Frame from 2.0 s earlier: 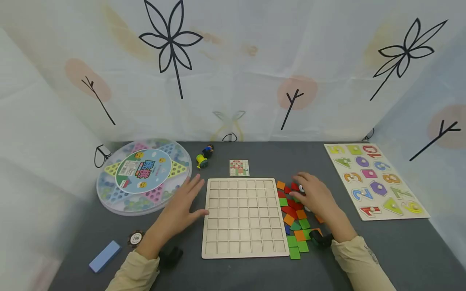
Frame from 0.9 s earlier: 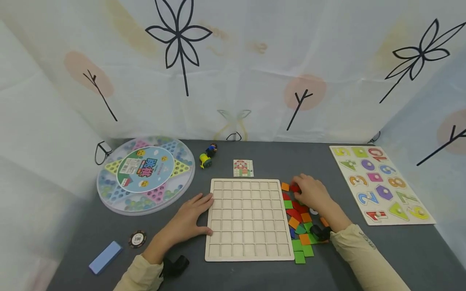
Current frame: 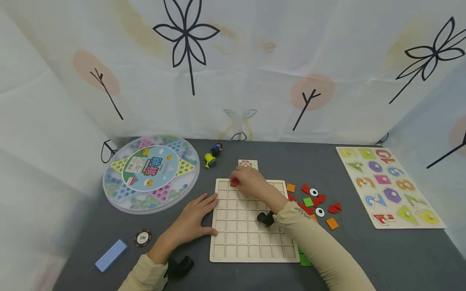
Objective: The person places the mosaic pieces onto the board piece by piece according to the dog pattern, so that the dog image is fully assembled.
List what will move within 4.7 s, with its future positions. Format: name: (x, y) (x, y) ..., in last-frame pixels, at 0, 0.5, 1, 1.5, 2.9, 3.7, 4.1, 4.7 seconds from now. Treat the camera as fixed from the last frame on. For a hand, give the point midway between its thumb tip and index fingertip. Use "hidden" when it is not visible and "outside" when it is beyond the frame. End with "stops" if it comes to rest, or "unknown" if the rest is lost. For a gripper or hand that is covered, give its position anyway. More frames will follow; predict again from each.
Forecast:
orange square tile: (291, 188) (291, 188) (290, 187) (290, 186) (242, 183) stops
red quarter-circle tile: (306, 188) (306, 188) (306, 188) (306, 188) (306, 188) (308, 185) (308, 183) (268, 180)
right hand: (230, 183) (228, 188) (263, 178) (284, 188) (237, 186) (289, 182) (302, 189) (261, 184)

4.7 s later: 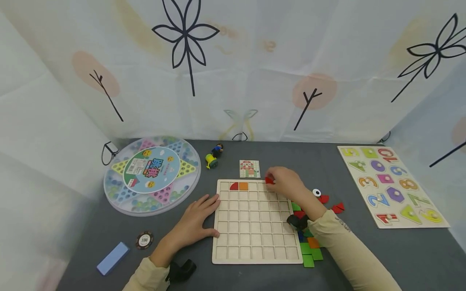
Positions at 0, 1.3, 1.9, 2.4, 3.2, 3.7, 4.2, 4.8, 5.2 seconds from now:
red quarter-circle tile: (269, 180) (253, 186) stops
red quarter-circle tile: (294, 198) (294, 198) (295, 194) (295, 191) (231, 190) (224, 195) stops
right hand: (262, 184) (288, 191) (287, 196) (290, 194) (227, 193) (220, 197) (219, 196) (247, 190) (288, 207)

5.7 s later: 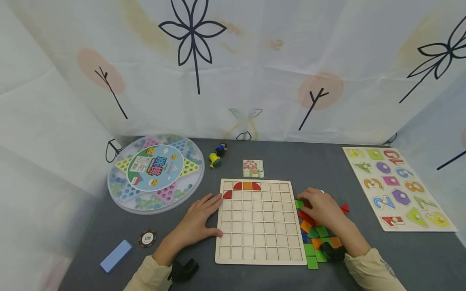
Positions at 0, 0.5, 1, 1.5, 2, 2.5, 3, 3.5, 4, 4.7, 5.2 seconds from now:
green square tile: (299, 204) (280, 194) (229, 203) stops
red quarter-circle tile: (308, 209) (308, 209) (308, 209) (308, 209) (308, 207) (309, 206) (306, 204) (305, 199) (241, 207) (225, 216) (226, 214)
right hand: (295, 206) (275, 197) (226, 203) (222, 205) (271, 199) (305, 209) (301, 207) (297, 202) (237, 209) (220, 218) (225, 213)

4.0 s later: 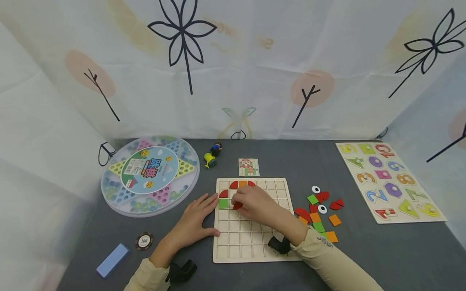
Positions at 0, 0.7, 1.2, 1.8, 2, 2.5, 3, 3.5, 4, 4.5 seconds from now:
red quarter-circle tile: (237, 205) (222, 215) stops
round eye tile: (315, 189) (315, 189) (315, 189) (315, 189) (315, 189) (275, 183) (234, 191) stops
right hand: (233, 208) (217, 218) (222, 212) (307, 190) (309, 189) (267, 187) (229, 195) (226, 198) (282, 194) (336, 203)

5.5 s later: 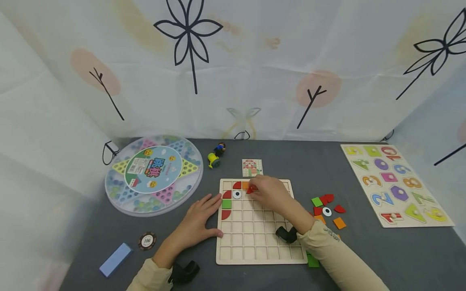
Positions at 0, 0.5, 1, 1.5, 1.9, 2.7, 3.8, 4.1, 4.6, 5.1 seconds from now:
round eye tile: (327, 212) (327, 212) (327, 212) (327, 212) (327, 210) (258, 194) stops
right hand: (246, 193) (242, 195) (248, 196) (316, 208) (321, 213) (253, 197) (318, 200) (326, 202) (318, 198) (298, 215)

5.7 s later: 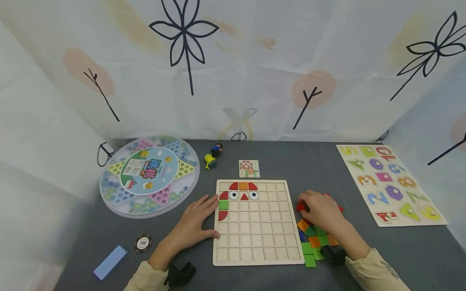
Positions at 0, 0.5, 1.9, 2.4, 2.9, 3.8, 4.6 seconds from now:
red quarter-circle tile: (300, 207) (240, 201) (234, 206) stops
red quarter-circle tile: (307, 218) (307, 218) (307, 218) (309, 212) (302, 211) (234, 214) (234, 215)
right hand: (296, 209) (236, 203) (306, 218) (301, 217) (298, 214) (233, 216) (229, 210)

